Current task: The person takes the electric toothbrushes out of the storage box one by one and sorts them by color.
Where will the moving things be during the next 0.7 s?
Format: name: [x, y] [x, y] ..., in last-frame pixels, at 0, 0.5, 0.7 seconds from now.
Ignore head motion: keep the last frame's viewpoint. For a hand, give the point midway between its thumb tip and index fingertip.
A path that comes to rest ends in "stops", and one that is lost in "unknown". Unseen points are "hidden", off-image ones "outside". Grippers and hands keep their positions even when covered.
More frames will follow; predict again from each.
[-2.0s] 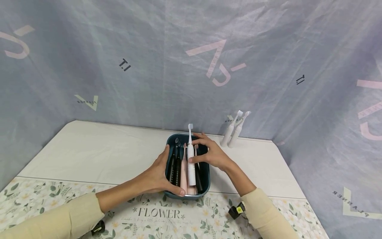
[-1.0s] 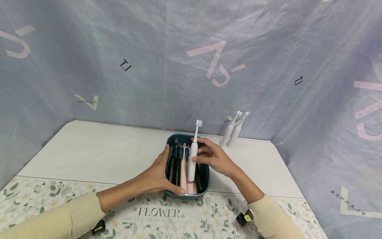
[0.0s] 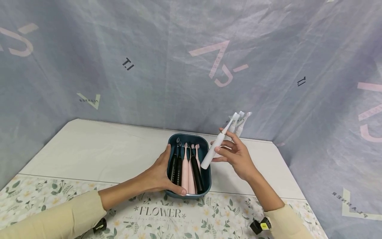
white electric toothbrush: [217, 144] [228, 141] [231, 140]
right hand: [218, 139] [230, 136] [232, 137]

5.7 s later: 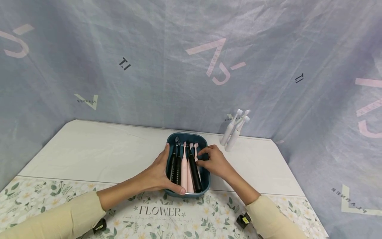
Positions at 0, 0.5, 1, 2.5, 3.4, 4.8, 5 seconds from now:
pink electric toothbrush: [197, 162] [196, 168] [196, 168] [201, 160] [209, 151] [235, 141] [239, 138]
right hand: [197, 160] [195, 160] [196, 161] [199, 152] [212, 144] [238, 135] [241, 133]

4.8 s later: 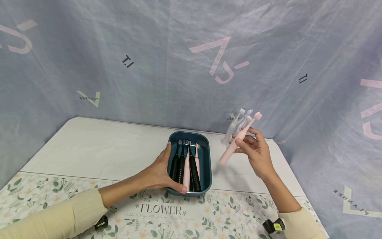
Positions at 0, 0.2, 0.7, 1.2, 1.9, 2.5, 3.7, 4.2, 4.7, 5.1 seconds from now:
pink electric toothbrush: [238, 141] [241, 138] [249, 134] [255, 131] [258, 132] [256, 133] stops
right hand: [240, 135] [244, 133] [251, 130] [256, 128] [258, 127] [257, 128] [257, 131] [255, 137] [251, 146] [244, 150]

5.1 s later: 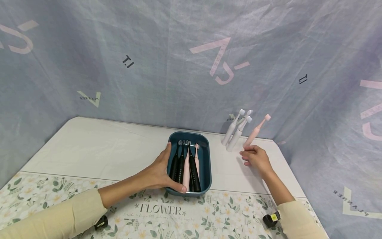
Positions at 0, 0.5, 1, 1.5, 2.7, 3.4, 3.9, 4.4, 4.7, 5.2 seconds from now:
right hand: [244, 150] [233, 151] [222, 152] [213, 152] [200, 156] [195, 161] [196, 163] [195, 164] [196, 161] [197, 159]

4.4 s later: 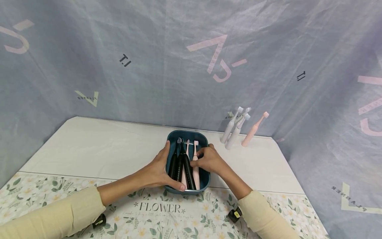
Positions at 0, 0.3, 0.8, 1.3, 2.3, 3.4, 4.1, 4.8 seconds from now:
pink electric toothbrush: [196, 167] [195, 166] [196, 165] [200, 162] [204, 153] [221, 144] [237, 140] [255, 136]
right hand: [194, 162] [194, 160] [196, 157] [200, 153] [205, 146] [226, 136] [241, 135] [259, 131]

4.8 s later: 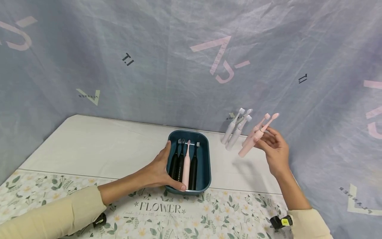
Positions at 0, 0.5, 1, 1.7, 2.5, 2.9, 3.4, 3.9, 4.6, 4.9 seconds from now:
pink electric toothbrush: [256, 137] [262, 136] stops
right hand: [260, 133] [266, 132] [269, 132] [268, 132] [267, 133] [267, 133] [267, 137] [266, 143] [254, 150] [247, 151]

